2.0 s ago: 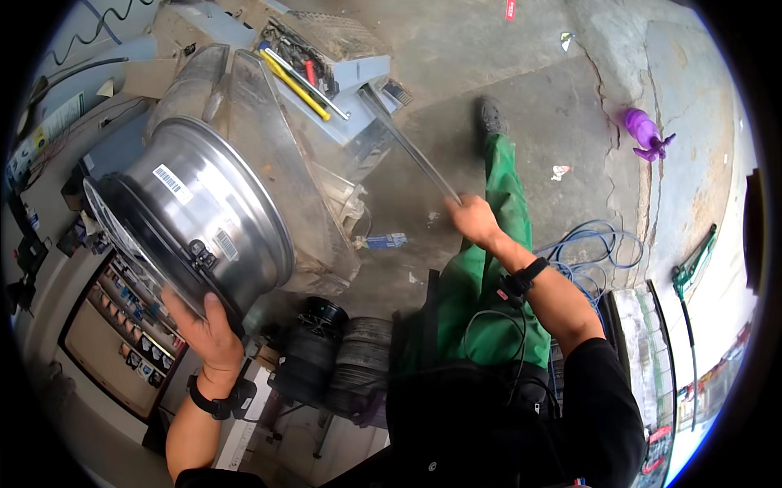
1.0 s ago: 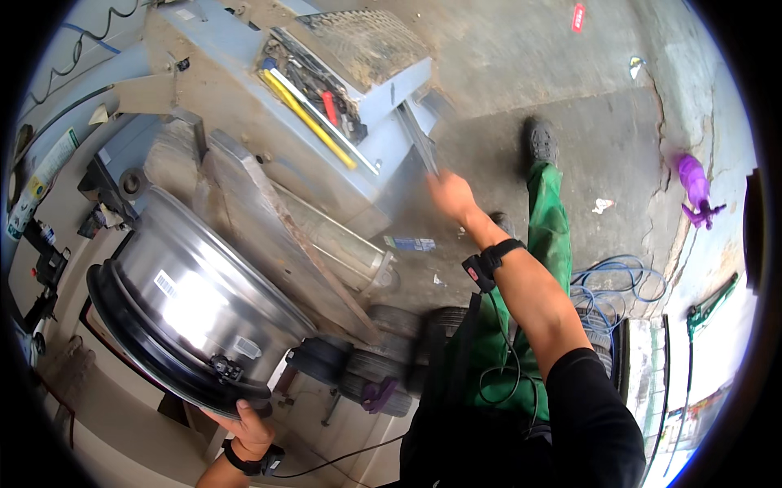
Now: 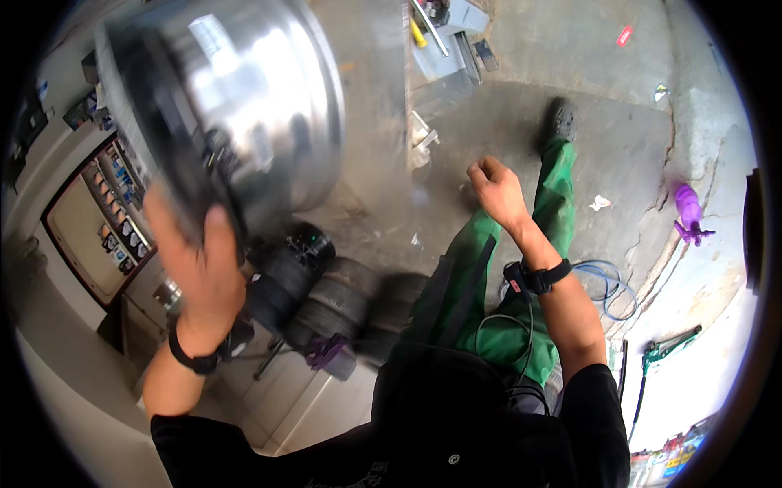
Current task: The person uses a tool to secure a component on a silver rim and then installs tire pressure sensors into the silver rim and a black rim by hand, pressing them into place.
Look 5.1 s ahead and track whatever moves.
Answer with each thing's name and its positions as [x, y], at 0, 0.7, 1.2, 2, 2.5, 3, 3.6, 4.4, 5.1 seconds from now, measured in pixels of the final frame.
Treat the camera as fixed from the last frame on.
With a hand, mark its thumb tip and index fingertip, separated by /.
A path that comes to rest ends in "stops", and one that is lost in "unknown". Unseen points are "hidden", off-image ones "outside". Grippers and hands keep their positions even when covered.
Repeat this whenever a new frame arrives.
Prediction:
silver alloy wheel rim: [220, 110] [216, 120] [216, 120] [216, 120] [207, 115] [203, 103] [192, 97] stops
small L-shaped hex key: hidden [282, 199] [289, 221] [316, 296] [323, 197] [302, 210] [266, 162] [263, 164] hidden
tire changer metal turntable: [360, 110] [365, 50] stops
left hand: [212, 208]/[175, 163] [286, 216]/[274, 207] [298, 171]/[298, 165] [312, 323]/[307, 318] [257, 205]/[189, 155] [242, 226]/[185, 173] [251, 229]/[193, 176] stops
right hand: [473, 167]/[475, 174] [473, 271]/[478, 268] [488, 293]/[496, 286] [301, 330]/[306, 321] [284, 153]/[301, 177] [256, 146]/[268, 183] [247, 134]/[261, 165] [249, 144]/[259, 178] [247, 141]/[268, 164]

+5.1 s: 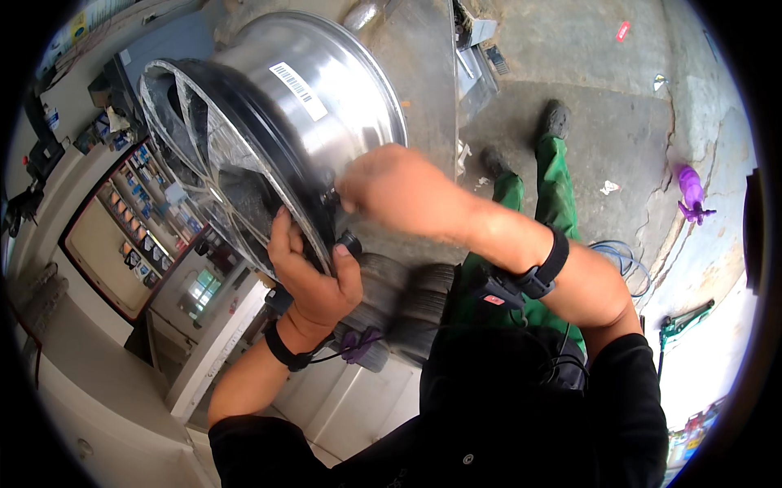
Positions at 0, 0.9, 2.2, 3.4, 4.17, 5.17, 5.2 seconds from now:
small L-shaped hex key: hidden [339, 186] [346, 176] [352, 175] [352, 172] [354, 171] [359, 166]
right hand: [339, 182]/[353, 197] [355, 201]/[370, 199] [363, 151]/[364, 143] [366, 151]/[366, 146] [367, 150]/[363, 157] [383, 153]/[382, 158] [385, 149]/[383, 159]

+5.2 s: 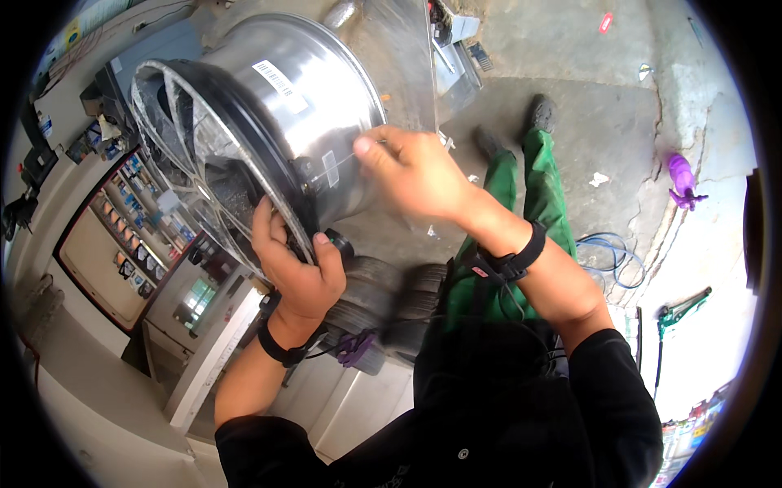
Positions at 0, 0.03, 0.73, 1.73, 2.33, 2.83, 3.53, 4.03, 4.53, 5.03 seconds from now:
small L-shaped hex key: [338, 163] [343, 159] [359, 145] [363, 159] [350, 165] [346, 175] [345, 171] [353, 166] [346, 153] [327, 148]
left hand: [319, 236]/[266, 197] [320, 235]/[267, 196] [338, 274]/[279, 245] [354, 156]/[376, 143] [354, 155]/[372, 140] [353, 165]/[370, 150] [343, 166]/[360, 147] [347, 167]/[364, 150] [346, 156]/[368, 139] [326, 154]/[347, 131]
right hand: [367, 145]/[365, 150] [368, 141]/[367, 152] [370, 131]/[373, 149] [384, 137]/[399, 165] [385, 143]/[377, 134] [366, 143]/[388, 178] [363, 135]/[391, 163] [368, 133]/[393, 165] [377, 123]/[405, 147] [352, 117]/[386, 139]

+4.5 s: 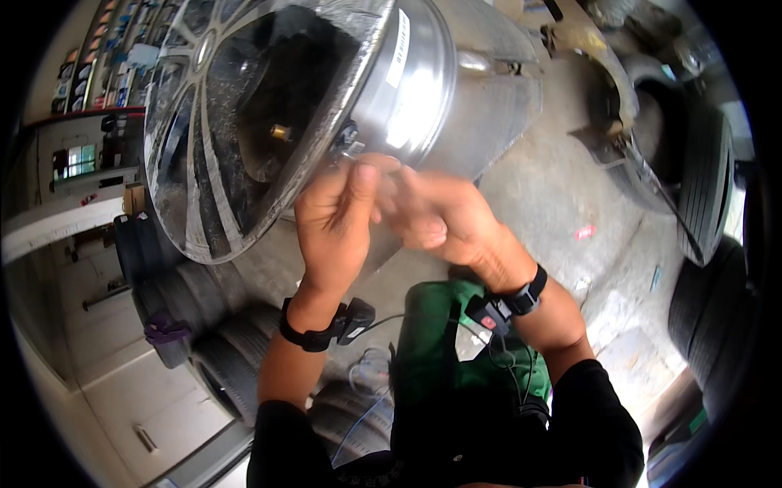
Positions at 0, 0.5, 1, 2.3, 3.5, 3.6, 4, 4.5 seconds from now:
small L-shaped hex key: [360, 161] [359, 140] [356, 136] [354, 121] [391, 108] [388, 105] [386, 93] [358, 122]
left hand: [368, 164]/[390, 169] [361, 143]/[388, 145] [367, 137]/[382, 131] [374, 132]/[389, 125] [385, 113]/[398, 106] [389, 108]/[399, 101] [391, 109]/[402, 104] [372, 127]/[385, 118]
right hand: [408, 163]/[412, 205] [405, 138]/[409, 184] [387, 151]/[378, 188] [389, 156]/[378, 167] [441, 112]/[401, 139] [445, 117]/[419, 151] [406, 131]/[399, 131] [416, 142]/[399, 162]

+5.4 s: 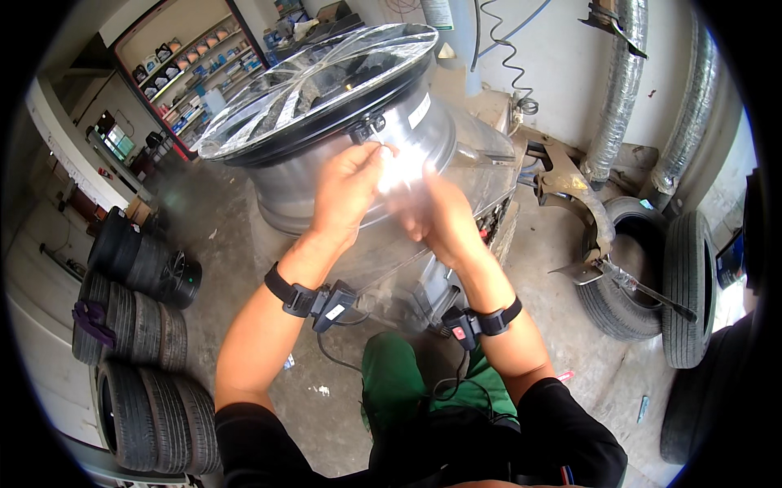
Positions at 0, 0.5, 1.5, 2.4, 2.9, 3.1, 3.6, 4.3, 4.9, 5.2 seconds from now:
black tire pressure sensor: [368, 128] [368, 128] [368, 128] [368, 128] [368, 128] [368, 128] [368, 128] [380, 137] [375, 192] [373, 215]
small L-shaped hex key: [378, 146] [381, 146] [392, 164] [382, 148] [384, 145] [385, 144] [389, 145] [392, 155] [387, 208] [386, 232]
left hand: [387, 149]/[398, 157] [388, 146]/[399, 155] [395, 149]/[404, 159] [390, 149]/[402, 151] [394, 145]/[401, 150] [392, 145]/[401, 149] [393, 159]/[387, 152] [378, 154]/[369, 134] [377, 211]/[362, 187] [370, 231]/[361, 208]
right hand: [414, 173]/[401, 191] [426, 169]/[399, 187] [401, 172]/[392, 183] [392, 177]/[396, 184] [396, 173]/[407, 172] [390, 178]/[403, 177] [392, 168]/[414, 172] [391, 175]/[411, 177] [388, 224]/[406, 219] [394, 239]/[400, 246]

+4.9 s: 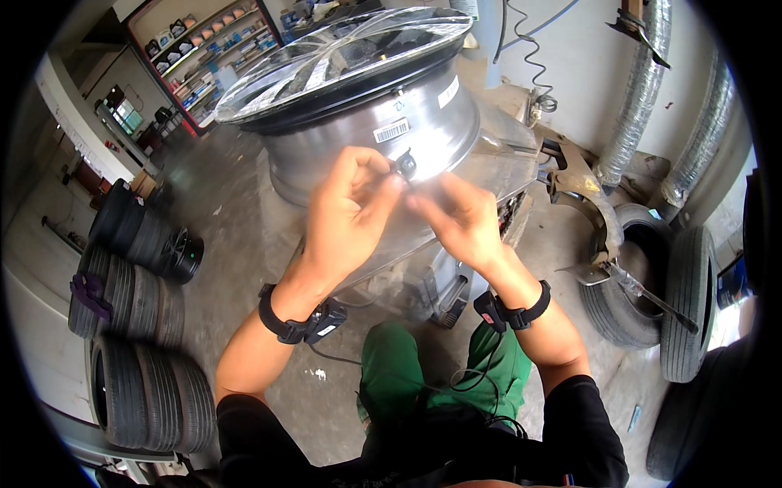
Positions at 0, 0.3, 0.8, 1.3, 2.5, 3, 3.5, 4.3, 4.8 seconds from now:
black tire pressure sensor: [403, 166] [399, 191] [347, 247] [186, 331] [45, 261] [85, 210] [101, 187] [128, 206] [149, 205]
small L-shaped hex key: [409, 187] [407, 210] [378, 269] [219, 354] [47, 269] [87, 209] [110, 185] [175, 218] hidden
left hand: [401, 187]/[388, 161] [391, 208]/[384, 183] [345, 267]/[340, 254] [192, 360]/[184, 342] [48, 276]/[46, 272] [85, 216]/[86, 217] [101, 189]/[103, 191] [126, 206]/[128, 206] [145, 206]/[149, 205]
right hand: [410, 203]/[428, 200] [416, 218]/[420, 227] [380, 275]/[392, 277] [215, 361]/[230, 366] [46, 263]/[51, 260] [86, 206]/[91, 206] [109, 181]/[115, 176] [173, 219]/[179, 215] [188, 236]/[190, 239]

